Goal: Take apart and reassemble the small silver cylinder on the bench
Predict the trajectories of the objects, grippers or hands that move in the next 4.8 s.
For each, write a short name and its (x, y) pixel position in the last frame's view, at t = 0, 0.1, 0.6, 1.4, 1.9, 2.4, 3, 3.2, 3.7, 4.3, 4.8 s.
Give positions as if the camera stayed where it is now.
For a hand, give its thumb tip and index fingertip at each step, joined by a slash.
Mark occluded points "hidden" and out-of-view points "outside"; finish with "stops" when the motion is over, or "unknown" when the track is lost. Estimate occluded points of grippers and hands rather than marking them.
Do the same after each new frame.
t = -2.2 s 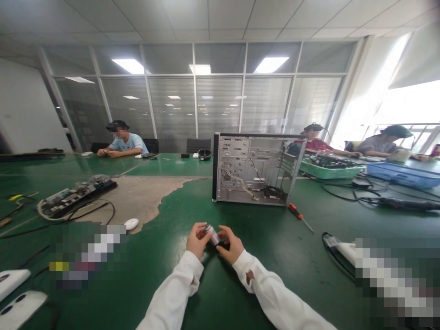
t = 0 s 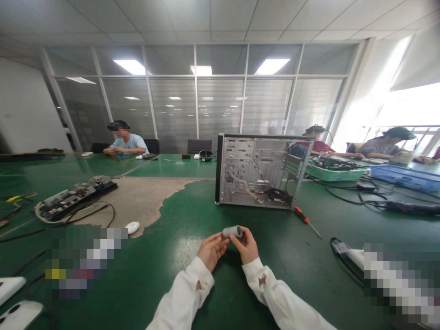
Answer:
small silver cylinder: (232, 233) (232, 232) (230, 231) (227, 236) (222, 235) (226, 237) (228, 236) (226, 237) (227, 237) (227, 238) (226, 241)
left hand: (223, 239)/(222, 234) (224, 239)/(224, 233) (222, 239)/(220, 228) (226, 240)/(224, 229) (227, 244)/(217, 227) (229, 249)/(221, 225) (229, 248)/(222, 227) (228, 248)/(221, 227) (230, 250)/(223, 227) (229, 250)/(222, 228) (226, 253)/(226, 227)
right hand: (232, 236)/(236, 230) (233, 235)/(237, 229) (231, 237)/(233, 231) (228, 243)/(227, 231) (227, 248)/(228, 230) (231, 235)/(225, 236) (227, 242)/(227, 232) (230, 236)/(228, 232) (233, 235)/(229, 231) (229, 242)/(228, 232) (226, 249)/(228, 234)

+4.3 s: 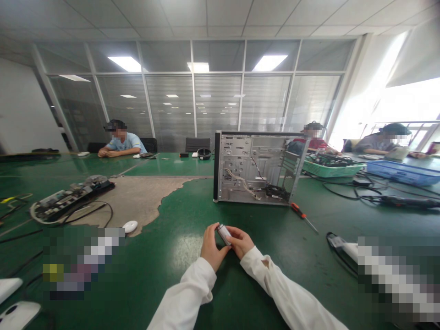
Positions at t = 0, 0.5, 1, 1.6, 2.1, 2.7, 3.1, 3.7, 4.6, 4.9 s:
small silver cylinder: (225, 235) (224, 238) (225, 239) (222, 238) (221, 237) (221, 240) (221, 240) (214, 232) stops
left hand: (227, 246)/(220, 225) (224, 249)/(223, 224) (222, 248)/(226, 228) (220, 246)/(224, 231) (222, 247)/(221, 230) (226, 249)/(225, 235) (227, 249)/(226, 238) (215, 240)/(214, 230) (207, 242)/(213, 230) (208, 241)/(213, 230)
right hand: (227, 239)/(226, 229) (224, 245)/(225, 231) (225, 245)/(228, 233) (223, 245)/(225, 233) (224, 241)/(223, 230) (225, 238)/(223, 236) (226, 234)/(224, 232) (231, 237)/(228, 236) (243, 241)/(234, 232) (243, 240)/(234, 232)

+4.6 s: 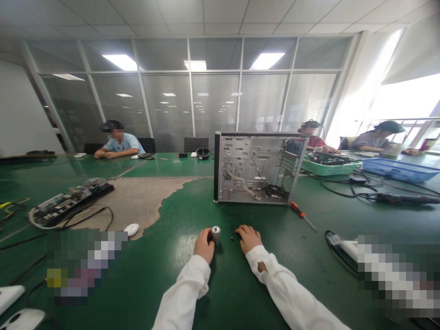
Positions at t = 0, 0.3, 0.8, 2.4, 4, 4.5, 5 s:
small silver cylinder: (216, 235) (215, 235) (216, 235) hidden outside outside outside
left hand: (209, 243)/(214, 232) (210, 243)/(215, 232) (210, 242)/(216, 232) (223, 245)/(229, 245) (218, 242)/(224, 241) stops
right hand: (245, 241)/(235, 233) (244, 241)/(235, 233) (236, 243)/(228, 237) (337, 302)/(331, 279) (438, 318)/(437, 313) outside outside

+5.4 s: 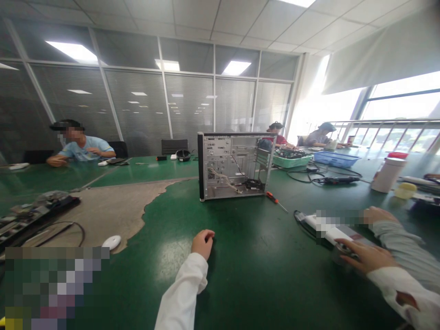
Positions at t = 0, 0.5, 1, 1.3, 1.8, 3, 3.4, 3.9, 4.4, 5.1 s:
small silver cylinder: (342, 254) (330, 241) (215, 230) (211, 233) (211, 235) (216, 232) (217, 230) (218, 231) (218, 229) (215, 234)
left hand: (210, 238)/(215, 235) (210, 238)/(215, 235) (209, 243)/(209, 226) (212, 245)/(211, 227) (213, 244)/(212, 229) (209, 229)/(212, 228) (214, 236)/(214, 229) (218, 239)/(216, 228) stops
right hand: (345, 253)/(338, 241) (317, 237)/(312, 229) (218, 238)/(212, 222) (217, 241)/(214, 222) (221, 246)/(211, 227) (216, 238)/(217, 227) (221, 227)/(216, 231) (222, 221)/(215, 241) (223, 223)/(216, 237) (219, 234)/(217, 231)

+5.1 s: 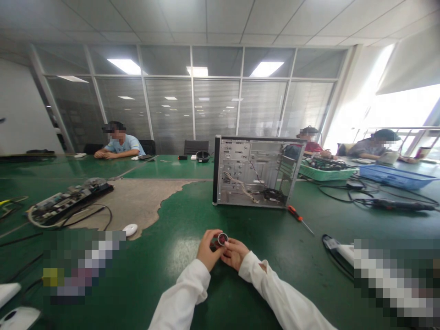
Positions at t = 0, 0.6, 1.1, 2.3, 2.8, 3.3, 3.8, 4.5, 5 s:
left hand: (224, 246)/(223, 234) (219, 240)/(214, 236) (220, 248)/(220, 240) (220, 242)/(211, 230) (218, 239)/(211, 229) (216, 239)/(209, 228) (217, 245)/(215, 230) (223, 253)/(223, 241) (226, 259)/(226, 244)
right hand: (225, 243)/(223, 239) (231, 236)/(227, 229) (223, 249)/(219, 239) (224, 246)/(222, 236) (223, 248)/(221, 236) (223, 250)/(220, 235) (223, 248)/(222, 235) (224, 246)/(223, 234) (225, 242)/(223, 241)

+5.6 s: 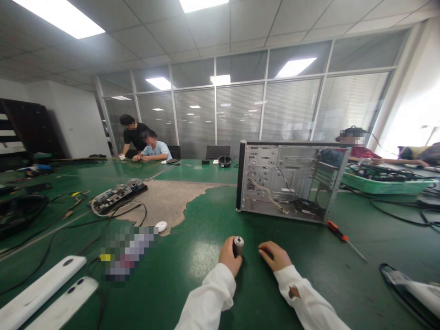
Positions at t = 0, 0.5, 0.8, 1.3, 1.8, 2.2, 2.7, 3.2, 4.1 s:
small silver cylinder: (238, 246) (238, 245) (239, 245) (242, 247) (261, 266) (362, 297) outside outside hidden
left hand: (237, 257)/(240, 239) (236, 256)/(239, 239) (235, 256)/(238, 239) (234, 253)/(242, 241) (242, 255)/(250, 249) stops
right hand: (261, 251)/(258, 251) (268, 260)/(257, 248) (268, 260)/(258, 249) (265, 258)/(257, 238) (261, 276)/(253, 257) (359, 300)/(354, 281) (338, 296)/(329, 269) (263, 260)/(255, 256) outside

